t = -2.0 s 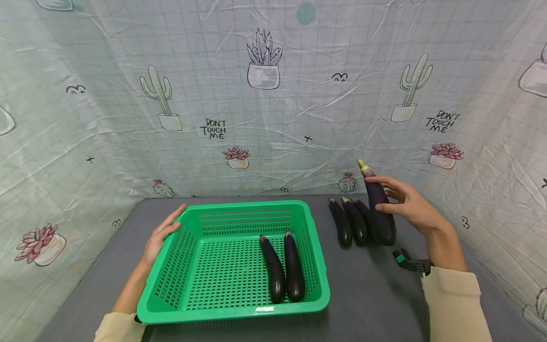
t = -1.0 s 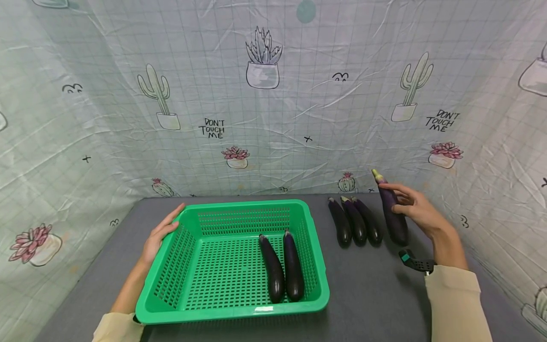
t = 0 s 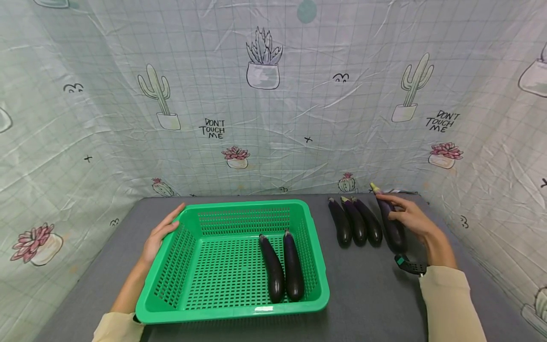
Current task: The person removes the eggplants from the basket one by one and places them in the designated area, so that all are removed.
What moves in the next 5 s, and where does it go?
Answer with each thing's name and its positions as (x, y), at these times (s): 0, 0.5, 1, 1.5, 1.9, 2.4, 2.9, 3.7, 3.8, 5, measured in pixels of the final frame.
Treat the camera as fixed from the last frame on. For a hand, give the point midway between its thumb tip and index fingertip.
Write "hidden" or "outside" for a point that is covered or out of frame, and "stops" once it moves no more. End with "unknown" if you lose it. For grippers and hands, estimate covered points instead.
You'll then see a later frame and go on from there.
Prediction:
right hand: (381, 205) (379, 208) (379, 211) (378, 212) (378, 212) (378, 213) (379, 212) (377, 194) (376, 192) (334, 193)

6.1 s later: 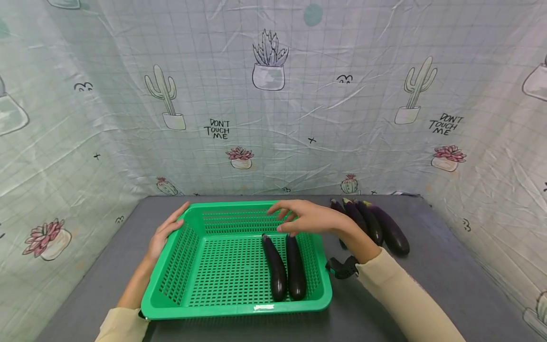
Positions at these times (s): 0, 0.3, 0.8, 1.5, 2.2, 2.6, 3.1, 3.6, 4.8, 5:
dark curved eggplant: (276, 267) (276, 267) (276, 267) (276, 272) (270, 266) (266, 259) (267, 249) (270, 239) (307, 221) (315, 216)
right hand: (269, 223) (260, 235) (255, 250) (257, 267) (252, 257) (250, 251) (251, 241) (256, 231) (299, 217) (308, 214)

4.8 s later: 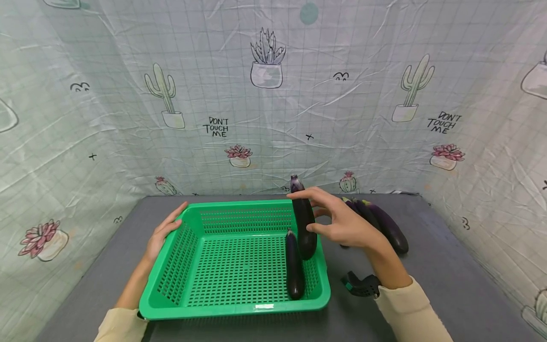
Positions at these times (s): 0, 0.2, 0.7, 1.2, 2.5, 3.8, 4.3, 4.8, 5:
dark curved eggplant: (303, 218) (312, 213) (333, 208) (362, 196) (410, 205) (403, 221) stops
right hand: (295, 213) (305, 211) (327, 204) (355, 193) (404, 198) (395, 215) stops

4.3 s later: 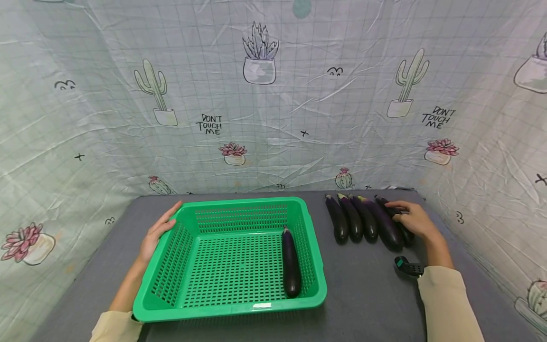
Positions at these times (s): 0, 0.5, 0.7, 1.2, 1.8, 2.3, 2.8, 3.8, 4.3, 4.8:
right hand: (389, 212) (390, 212) (390, 212) (390, 213) (390, 212) (390, 211) (391, 209) (378, 180) (344, 184) (297, 209)

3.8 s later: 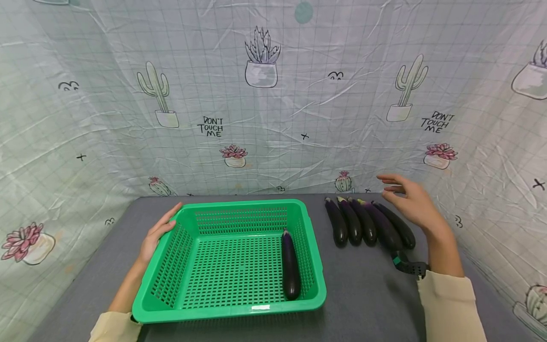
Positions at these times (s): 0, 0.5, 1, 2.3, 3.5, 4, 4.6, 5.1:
dark straight eggplant with purple neck: (290, 265) (290, 265) (290, 265) (286, 268) (278, 271) (271, 251) (269, 238) (281, 229)
right hand: (377, 183) (344, 187) (297, 211) (262, 257) (267, 277) (259, 258) (256, 241) (268, 229)

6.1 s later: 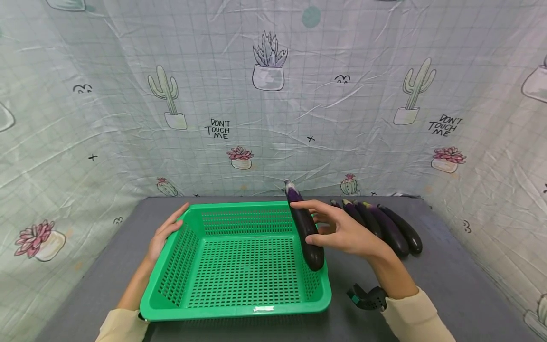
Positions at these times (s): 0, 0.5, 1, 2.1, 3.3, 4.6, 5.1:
dark straight eggplant with purple neck: (306, 227) (313, 224) (322, 219) (368, 207) (423, 210) (420, 224) (419, 225)
right hand: (298, 222) (305, 219) (315, 214) (360, 204) (415, 205) (414, 218) (413, 218)

